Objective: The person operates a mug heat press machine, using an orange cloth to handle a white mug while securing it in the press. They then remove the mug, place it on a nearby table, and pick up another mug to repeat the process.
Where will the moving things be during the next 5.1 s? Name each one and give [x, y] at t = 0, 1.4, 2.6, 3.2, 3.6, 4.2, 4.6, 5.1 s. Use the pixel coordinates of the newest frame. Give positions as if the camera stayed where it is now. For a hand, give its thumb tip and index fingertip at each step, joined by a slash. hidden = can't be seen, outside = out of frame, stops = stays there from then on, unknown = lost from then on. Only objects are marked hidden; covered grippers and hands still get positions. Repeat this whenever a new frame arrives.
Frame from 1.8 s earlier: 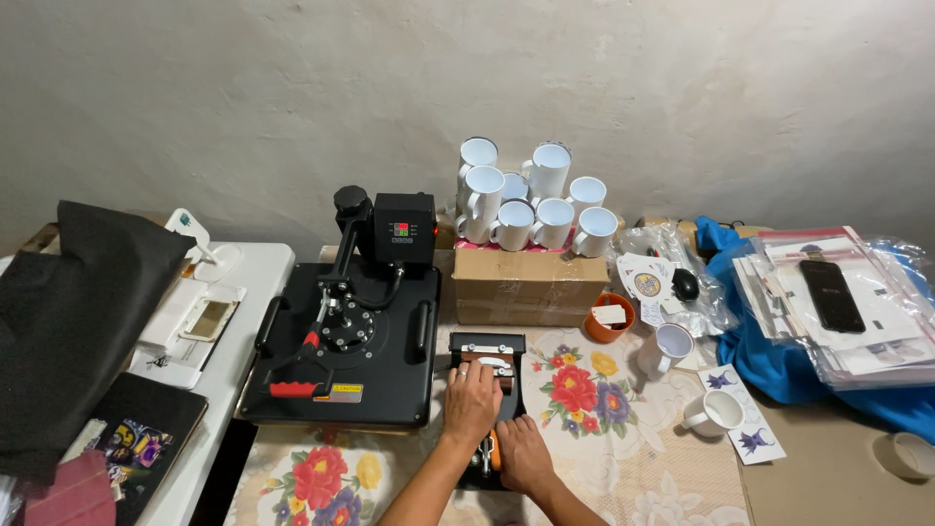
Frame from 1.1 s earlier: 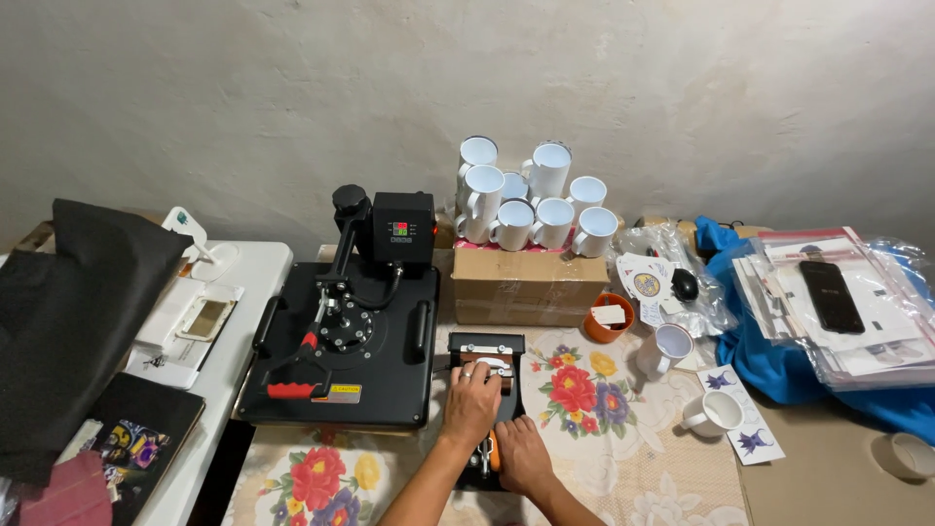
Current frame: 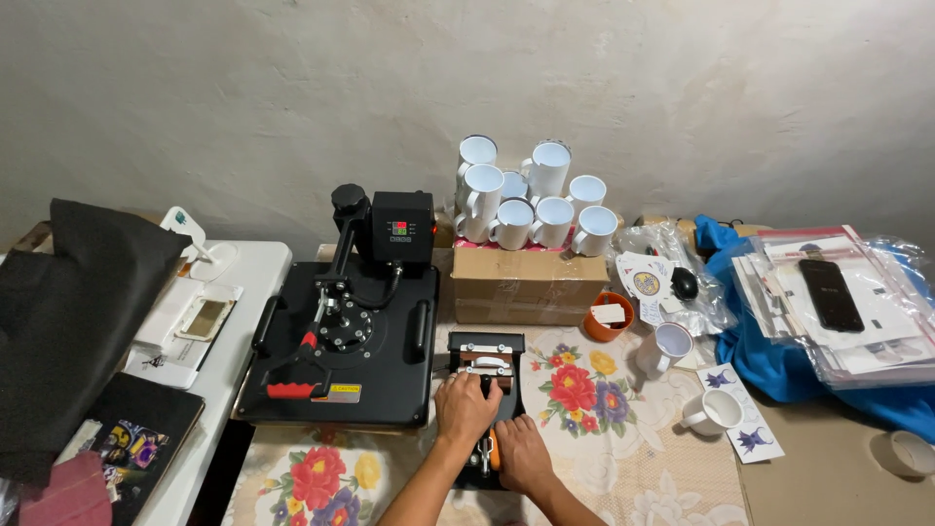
left hand: [493, 380]/[477, 385] [493, 370]/[500, 381] [502, 365]/[492, 386] stops

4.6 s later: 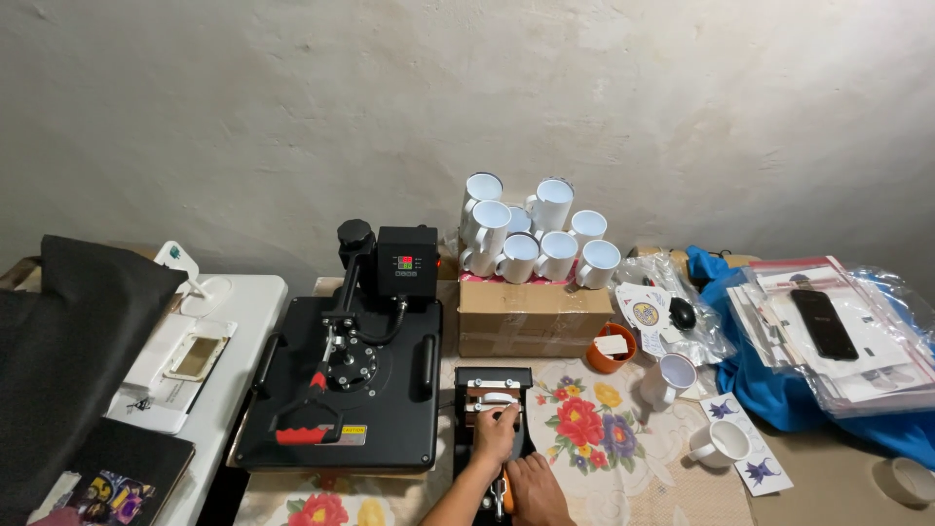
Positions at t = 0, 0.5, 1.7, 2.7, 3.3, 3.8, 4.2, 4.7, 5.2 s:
right hand: [519, 505]/[511, 481] [520, 505]/[512, 480] [504, 470]/[507, 476] [516, 500]/[510, 481] [523, 502]/[516, 483] stops

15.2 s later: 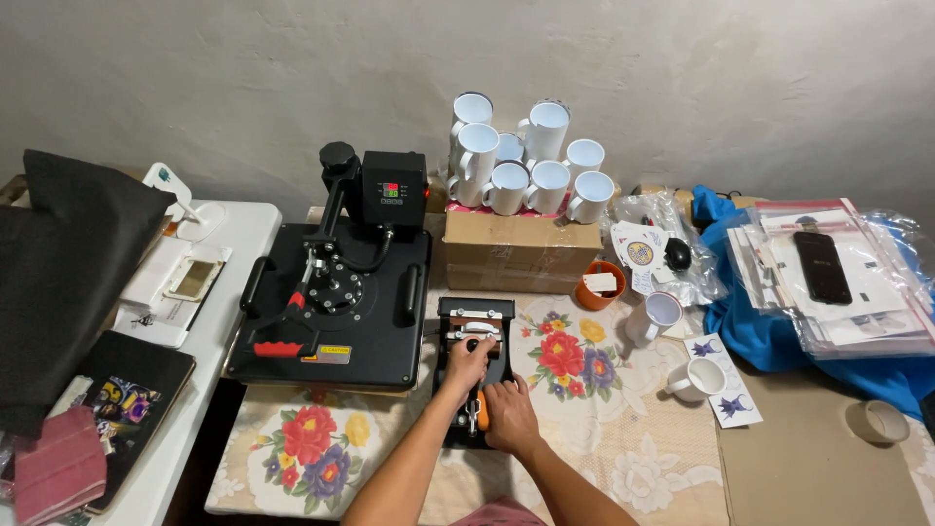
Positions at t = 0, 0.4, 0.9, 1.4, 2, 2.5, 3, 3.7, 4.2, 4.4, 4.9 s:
white mug: [476, 326] [476, 326] [476, 326] [476, 326] [478, 328] [479, 329] [557, 386] [609, 421] [632, 437] [635, 434] [526, 438]
orange cloth: [482, 412] [483, 413] [488, 401] [512, 401] [478, 329] [492, 316] [573, 383] [622, 416] [642, 431] [646, 424] [549, 415]
black mug press lever: [472, 361] [473, 361] [472, 427] [475, 473] [475, 481] [481, 479] [472, 472] [480, 493] stops
brown heat-resistant sheet: hidden hidden [477, 344] [477, 344] hidden hidden hidden [584, 410] [564, 374] [559, 359] [568, 352]
left hand: [494, 337]/[490, 349] [494, 338]/[492, 350] [499, 433]/[485, 456] outside/[483, 523] [493, 517]/[487, 517] [490, 515]/[492, 520] [515, 496]/[510, 491] [588, 395]/[576, 389] [550, 357]/[529, 351] [546, 379]/[524, 370] outside
right hand: [497, 422]/[489, 403] [498, 427]/[490, 403] [482, 424]/[486, 387] [516, 398]/[516, 375] [487, 337]/[483, 326] [494, 349]/[513, 339] [581, 399]/[585, 394] [626, 448]/[628, 433] [647, 463]/[647, 452] [647, 463]/[651, 454] [551, 461]/[550, 423]

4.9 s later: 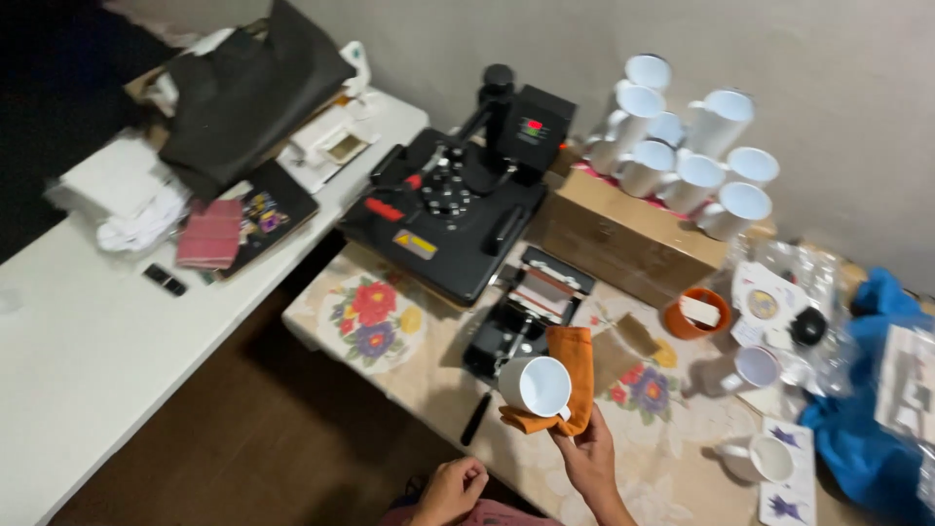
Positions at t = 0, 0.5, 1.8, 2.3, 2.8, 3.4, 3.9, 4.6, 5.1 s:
white mug: [536, 386] [287, 384] outside outside outside outside hidden hidden hidden
orange cloth: [568, 386] [341, 359] [56, 277] [58, 277] [60, 299] [203, 382] [352, 438] [575, 483] [593, 459]
left hand: [485, 474]/[485, 476] [316, 492]/[319, 494] unknown
right hand: [549, 424]/[566, 393] [337, 409]/[337, 381] [39, 291]/[51, 275] [49, 290]/[51, 279] [42, 308]/[61, 304] [216, 375]/[224, 358] [378, 454]/[373, 435] [592, 511]/[612, 494] [645, 418]/[653, 419]

